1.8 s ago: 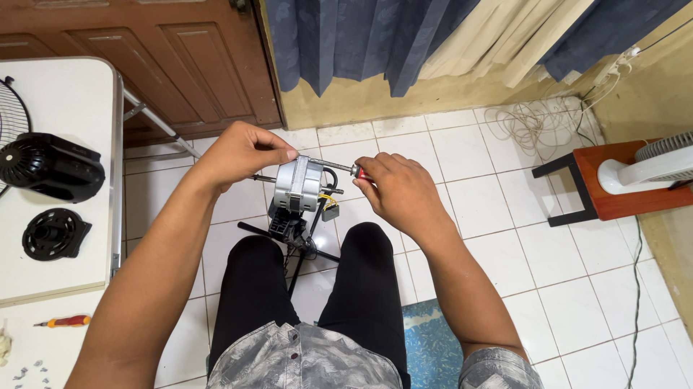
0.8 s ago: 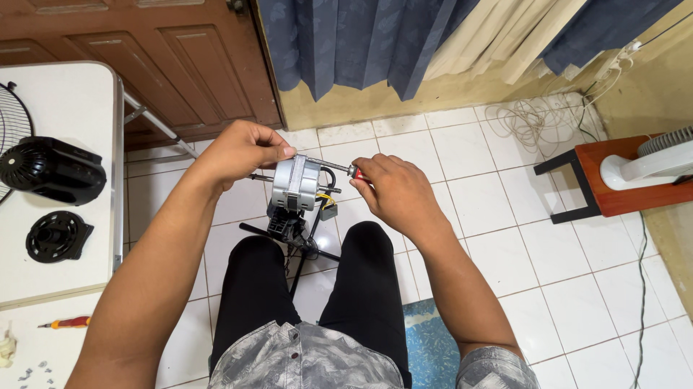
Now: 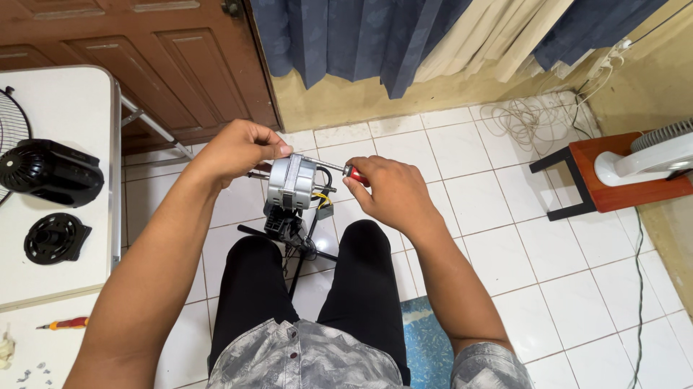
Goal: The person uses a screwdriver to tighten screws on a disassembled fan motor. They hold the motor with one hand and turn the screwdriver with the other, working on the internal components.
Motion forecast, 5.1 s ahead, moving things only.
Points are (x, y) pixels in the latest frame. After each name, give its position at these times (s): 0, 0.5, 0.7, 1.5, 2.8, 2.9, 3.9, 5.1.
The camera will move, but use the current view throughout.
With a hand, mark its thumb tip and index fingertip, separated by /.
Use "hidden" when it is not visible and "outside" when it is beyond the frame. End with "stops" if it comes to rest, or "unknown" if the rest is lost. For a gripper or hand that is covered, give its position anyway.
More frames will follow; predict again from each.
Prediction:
red stars-and-stripes screwdriver: (353, 173) (367, 181) (366, 182) (342, 175) (338, 173) (339, 174) (321, 222) (285, 252)
silver fan motor on black stand: (291, 182) (295, 187) (293, 186) (291, 189) (288, 192) (288, 191) (302, 162) (302, 162)
long silver screw: (309, 159) (309, 159) (308, 160) (306, 165) hidden hidden (274, 218) (244, 247)
left hand: (289, 151)/(288, 155) (295, 156)/(291, 161) (292, 154)/(288, 159) (293, 155)/(292, 158) (294, 157)/(295, 155) (294, 155)/(295, 155) (254, 213)/(254, 200) (234, 245)/(238, 236)
right hand: (347, 180)/(352, 166) (361, 187)/(363, 175) (359, 187)/(357, 173) (316, 165)/(314, 170) (310, 174)/(314, 179) (314, 175)/(318, 181) (286, 222)/(290, 221) (247, 253)/(249, 242)

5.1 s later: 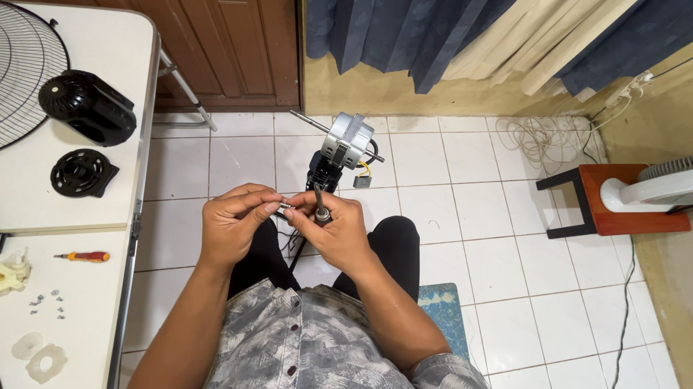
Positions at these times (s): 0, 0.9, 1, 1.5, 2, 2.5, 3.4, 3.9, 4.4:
red stars-and-stripes screwdriver: (323, 217) (321, 217) (319, 218) (317, 216) (293, 209) (189, 224) (123, 270) (137, 255) (150, 249)
long silver screw: (285, 206) (284, 205) (285, 203) (279, 202) (252, 213) (147, 241) (72, 307) (78, 294) (82, 290)
left hand: (274, 204)/(278, 196) (276, 204)/(280, 196) (276, 198)/(276, 185) (269, 198)/(270, 178) (250, 198)/(244, 183) (158, 248)/(156, 238) (87, 301)/(84, 301) (98, 296)/(85, 294) (93, 290)/(84, 289)
right hand: (287, 212)/(290, 202) (288, 209)/(290, 203) (286, 210)/(288, 205) (282, 208)/(284, 203) (259, 204)/(260, 198) (161, 238)/(164, 237) (103, 290)/(108, 281) (116, 273)/(117, 265) (132, 265)/(131, 256)

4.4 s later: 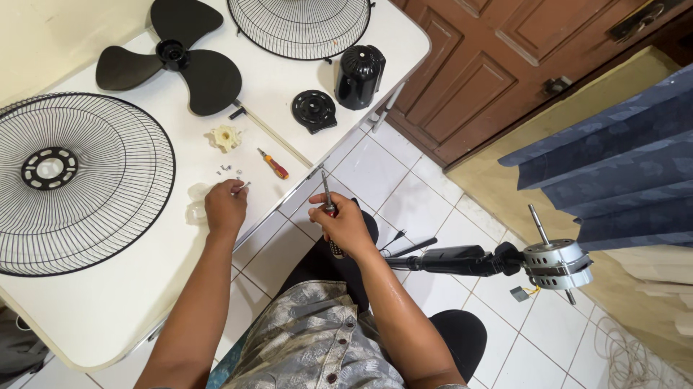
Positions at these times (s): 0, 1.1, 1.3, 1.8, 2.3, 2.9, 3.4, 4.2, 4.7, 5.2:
red stars-and-stripes screwdriver: (329, 211) (424, 262) (466, 304) (545, 362) (592, 331) (570, 332) (546, 346) (540, 382) (537, 367) (535, 359)
silver fan motor on black stand: (558, 265) (558, 265) (558, 265) (558, 265) (558, 265) (533, 291) (530, 296) (539, 289) (535, 286) (533, 287)
long silver screw: (244, 186) (241, 171) (241, 171) hidden hidden hidden hidden hidden hidden hidden
left hand: (245, 190)/(241, 184) (351, 194)/(353, 186) (385, 214)/(386, 206) (469, 258)/(475, 240) (568, 269)/(566, 247) (517, 317)/(545, 274) (533, 319)/(551, 279) (546, 301)/(554, 270) (538, 270)/(549, 267) (533, 269)/(547, 271)
right hand: (312, 212)/(312, 203) (406, 257)/(410, 239) (449, 291)/(453, 276) (535, 347)/(531, 334) (591, 302)/(585, 291) (571, 304)/(553, 295) (546, 325)/(539, 308) outside/(549, 362) (529, 377)/(556, 352) (523, 372)/(545, 351)

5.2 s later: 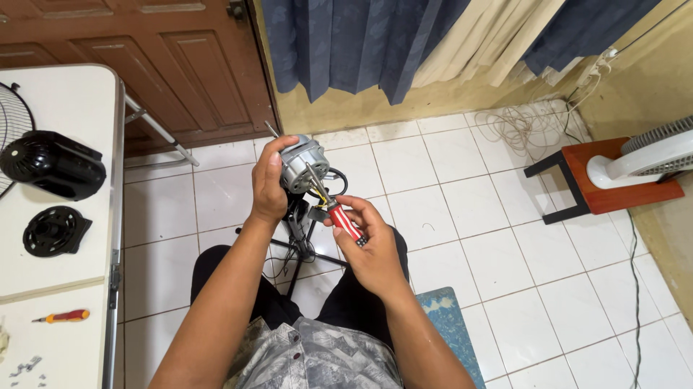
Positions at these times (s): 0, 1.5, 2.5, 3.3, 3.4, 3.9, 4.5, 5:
red stars-and-stripes screwdriver: (336, 212) (322, 214) (335, 206) (333, 206) (335, 205) (335, 197) (329, 190) (326, 185)
left hand: (275, 156)/(296, 143) (276, 159)/(297, 143) (287, 156)/(297, 140) (287, 154)/(299, 130) (286, 155)/(300, 131) (287, 149)/(298, 127) (265, 140)/(288, 118) (263, 143)/(286, 128)
right hand: (336, 229)/(337, 199) (327, 229)/(324, 201) (341, 222)/(339, 202) (345, 215)/(340, 206) (347, 216)/(345, 209) (338, 213)/(339, 191) (327, 212)/(339, 188) (334, 207)/(330, 193)

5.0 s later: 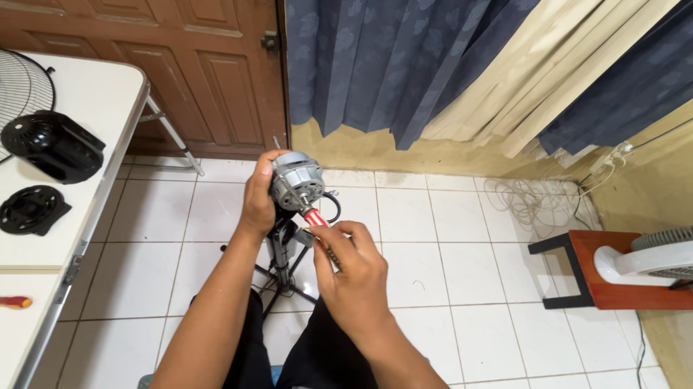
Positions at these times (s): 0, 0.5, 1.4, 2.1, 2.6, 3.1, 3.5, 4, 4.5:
red stars-and-stripes screwdriver: (313, 217) (310, 218) (305, 223) (299, 231) (309, 225) (311, 225) (315, 226) stops
left hand: (264, 164)/(291, 155) (271, 158)/(295, 149) (272, 163)/(295, 156) (269, 165)/(292, 157) (268, 170)/(290, 158) (272, 170)/(291, 158) (278, 171)/(289, 153) (281, 173)/(290, 165) (273, 172)/(283, 169)
right hand: (316, 241)/(315, 226) (312, 232)/(331, 222) (313, 242)/(330, 225) (293, 259)/(304, 233) (313, 251)/(324, 236) (316, 243)/(332, 226) (317, 253)/(331, 233) (323, 250)/(332, 233) (324, 247)/(340, 231)

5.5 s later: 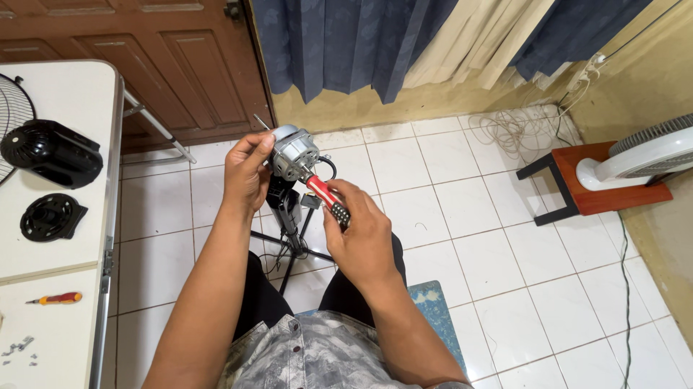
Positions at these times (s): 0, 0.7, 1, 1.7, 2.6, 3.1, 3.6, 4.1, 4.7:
red stars-and-stripes screwdriver: (315, 184) (314, 185) (313, 187) (309, 187) (310, 189) (307, 191) (308, 194) stops
right hand: (328, 209)/(332, 181) (321, 205)/(332, 185) (321, 199)/(330, 187) (317, 209)/(322, 190) (318, 212)/(322, 192) (314, 211)/(316, 191) (313, 212)/(315, 193) stops

